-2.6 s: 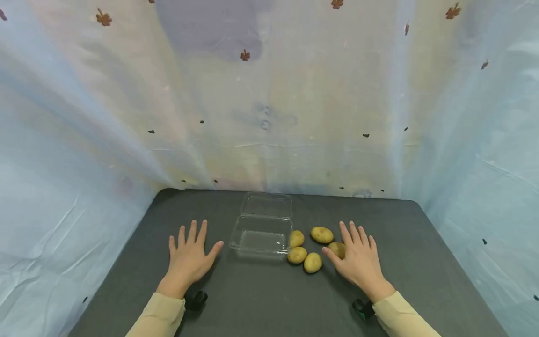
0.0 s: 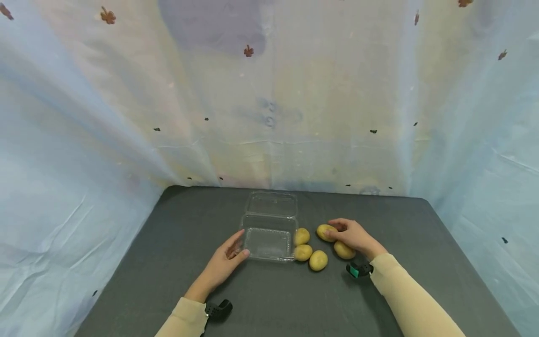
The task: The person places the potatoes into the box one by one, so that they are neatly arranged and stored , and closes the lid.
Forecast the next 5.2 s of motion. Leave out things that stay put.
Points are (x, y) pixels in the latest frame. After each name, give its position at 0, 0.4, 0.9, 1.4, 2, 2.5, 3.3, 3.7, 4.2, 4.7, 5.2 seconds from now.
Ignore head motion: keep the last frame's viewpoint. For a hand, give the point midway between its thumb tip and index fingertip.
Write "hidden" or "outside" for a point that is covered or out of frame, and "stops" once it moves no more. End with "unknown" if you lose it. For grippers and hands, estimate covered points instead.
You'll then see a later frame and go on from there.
yellow potato: (327, 233) (327, 235) (326, 235) (326, 234) (316, 217) (293, 220) (262, 230) (259, 235) (259, 237) (259, 236) (252, 234)
right hand: (324, 228) (324, 233) (322, 234) (322, 233) (313, 217) (289, 219) (259, 230) (256, 236) (255, 238) (256, 237) (251, 235)

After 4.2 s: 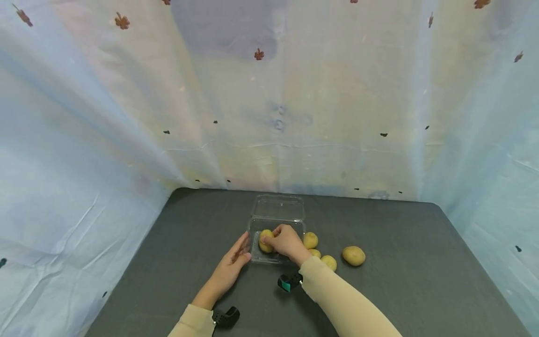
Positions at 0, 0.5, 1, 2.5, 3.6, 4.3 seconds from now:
right hand: (263, 241) (264, 240) (259, 238) (313, 228) (306, 238) (308, 243)

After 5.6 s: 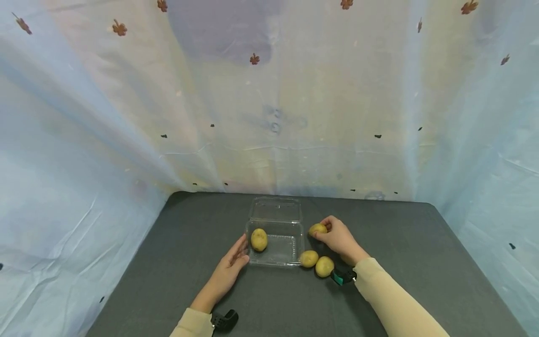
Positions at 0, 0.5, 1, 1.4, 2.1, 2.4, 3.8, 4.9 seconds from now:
yellow potato: (318, 230) (322, 226) (314, 223) (306, 224) (278, 230) (275, 235) (274, 241) (272, 237)
right hand: (314, 232) (319, 227) (312, 221) (304, 223) (275, 228) (272, 231) (271, 241) (269, 237)

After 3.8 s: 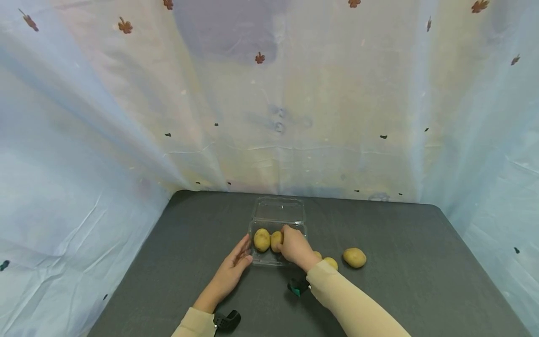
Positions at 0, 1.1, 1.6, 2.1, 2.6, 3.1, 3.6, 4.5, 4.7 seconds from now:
right hand: (274, 241) (273, 237) (308, 224) (345, 238) (353, 248) (352, 253) (351, 255) stops

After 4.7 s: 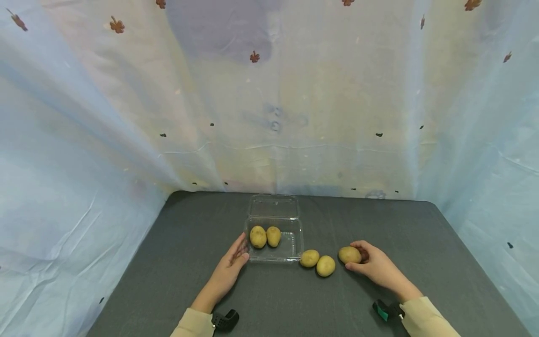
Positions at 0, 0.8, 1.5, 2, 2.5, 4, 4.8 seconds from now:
yellow potato: (349, 256) (317, 230) (295, 227) (290, 230) (288, 232) stops
right hand: (345, 256) (312, 233) (289, 230) (285, 231) (283, 233) (282, 238) (294, 228)

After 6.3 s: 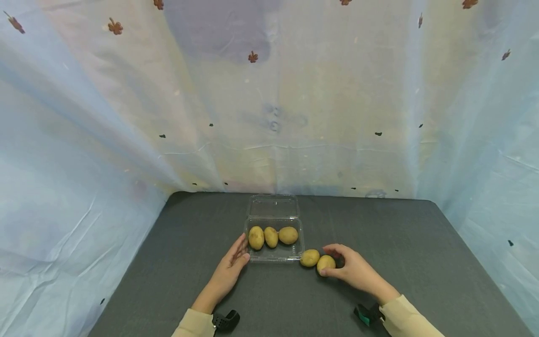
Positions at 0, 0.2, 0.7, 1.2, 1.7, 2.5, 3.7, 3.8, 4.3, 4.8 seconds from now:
yellow potato: (326, 265) (326, 265) (326, 265) (326, 266) (326, 267) (328, 264) (276, 239) (273, 240) (268, 245) (265, 245)
right hand: (319, 262) (319, 264) (321, 266) (321, 266) (321, 268) (324, 268) (271, 243) (269, 244) (265, 249) (262, 249)

